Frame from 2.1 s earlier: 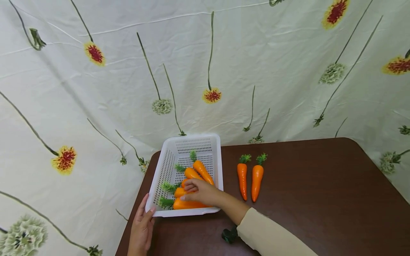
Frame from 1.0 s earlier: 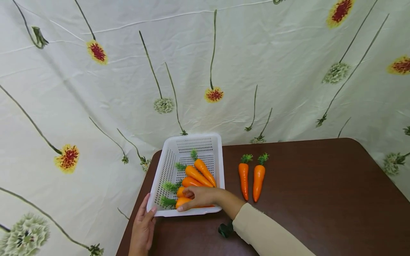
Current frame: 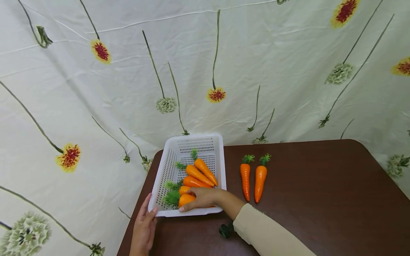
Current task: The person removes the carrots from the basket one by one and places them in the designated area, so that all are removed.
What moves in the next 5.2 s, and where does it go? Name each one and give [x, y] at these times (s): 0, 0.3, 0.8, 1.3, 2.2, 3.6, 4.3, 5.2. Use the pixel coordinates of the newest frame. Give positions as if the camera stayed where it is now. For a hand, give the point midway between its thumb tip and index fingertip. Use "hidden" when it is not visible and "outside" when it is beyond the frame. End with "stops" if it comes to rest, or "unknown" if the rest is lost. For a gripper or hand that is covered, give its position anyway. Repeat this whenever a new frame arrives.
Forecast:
light orange toy carrot with broad leaves: [191, 202] [191, 201] [190, 198] [190, 196] [191, 185] [201, 178] [216, 174] [239, 176]
right hand: [175, 201] [176, 201] [178, 199] [178, 196] [180, 182] [189, 174] [203, 169] [228, 168]

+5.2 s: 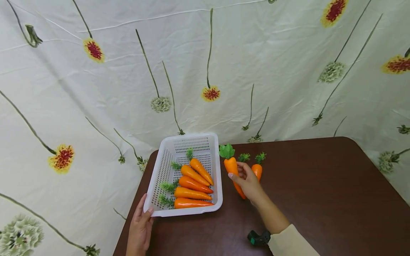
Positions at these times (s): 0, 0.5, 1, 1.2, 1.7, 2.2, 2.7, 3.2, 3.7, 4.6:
light orange toy carrot with broad leaves: [234, 174] [245, 175] [257, 175] [262, 176] [269, 177] [270, 179] [270, 179] [265, 179] stops
right hand: [223, 167] [235, 167] [247, 168] [251, 168] [260, 170] [262, 172] [262, 173] [261, 175] [259, 176] [263, 175]

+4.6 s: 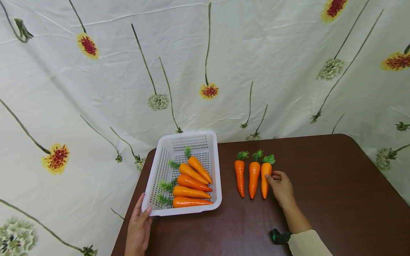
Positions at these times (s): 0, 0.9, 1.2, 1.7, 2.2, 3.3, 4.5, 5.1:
right hand: [262, 173] [258, 166] [251, 167] [241, 169] [233, 172] [211, 180] [190, 184] [180, 186]

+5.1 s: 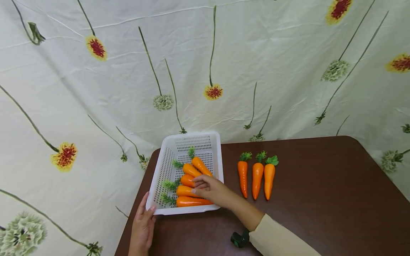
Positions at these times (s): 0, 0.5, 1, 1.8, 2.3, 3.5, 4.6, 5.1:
dark orange toy carrot with feathery leaves: [193, 201] [193, 201] [193, 201] [193, 201] [192, 203] [188, 202] [184, 197] [184, 190]
right hand: [184, 186] [178, 187] [175, 191] [172, 196] [172, 198] [173, 201] [174, 195] [176, 187]

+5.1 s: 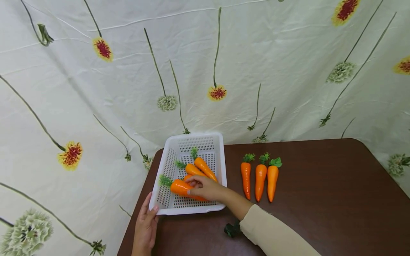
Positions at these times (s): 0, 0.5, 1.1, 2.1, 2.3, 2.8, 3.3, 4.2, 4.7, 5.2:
dark orange toy carrot with feathery leaves: [186, 191] [190, 182] [198, 175] [226, 171] [234, 172] [248, 171] [264, 172] [280, 177] [283, 182] [279, 183]
right hand: [178, 187] [181, 178] [189, 170] [217, 165] [225, 166] [241, 165] [257, 166] [274, 172] [277, 176] [275, 177]

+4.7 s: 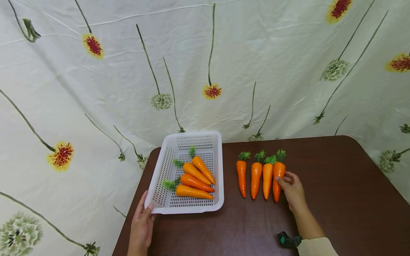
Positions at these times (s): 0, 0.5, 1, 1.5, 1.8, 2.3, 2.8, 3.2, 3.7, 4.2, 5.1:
right hand: [272, 173] [270, 174] [269, 173] [269, 174] [271, 174] [272, 171] [266, 169] [258, 169] [249, 170] [240, 172] [221, 178]

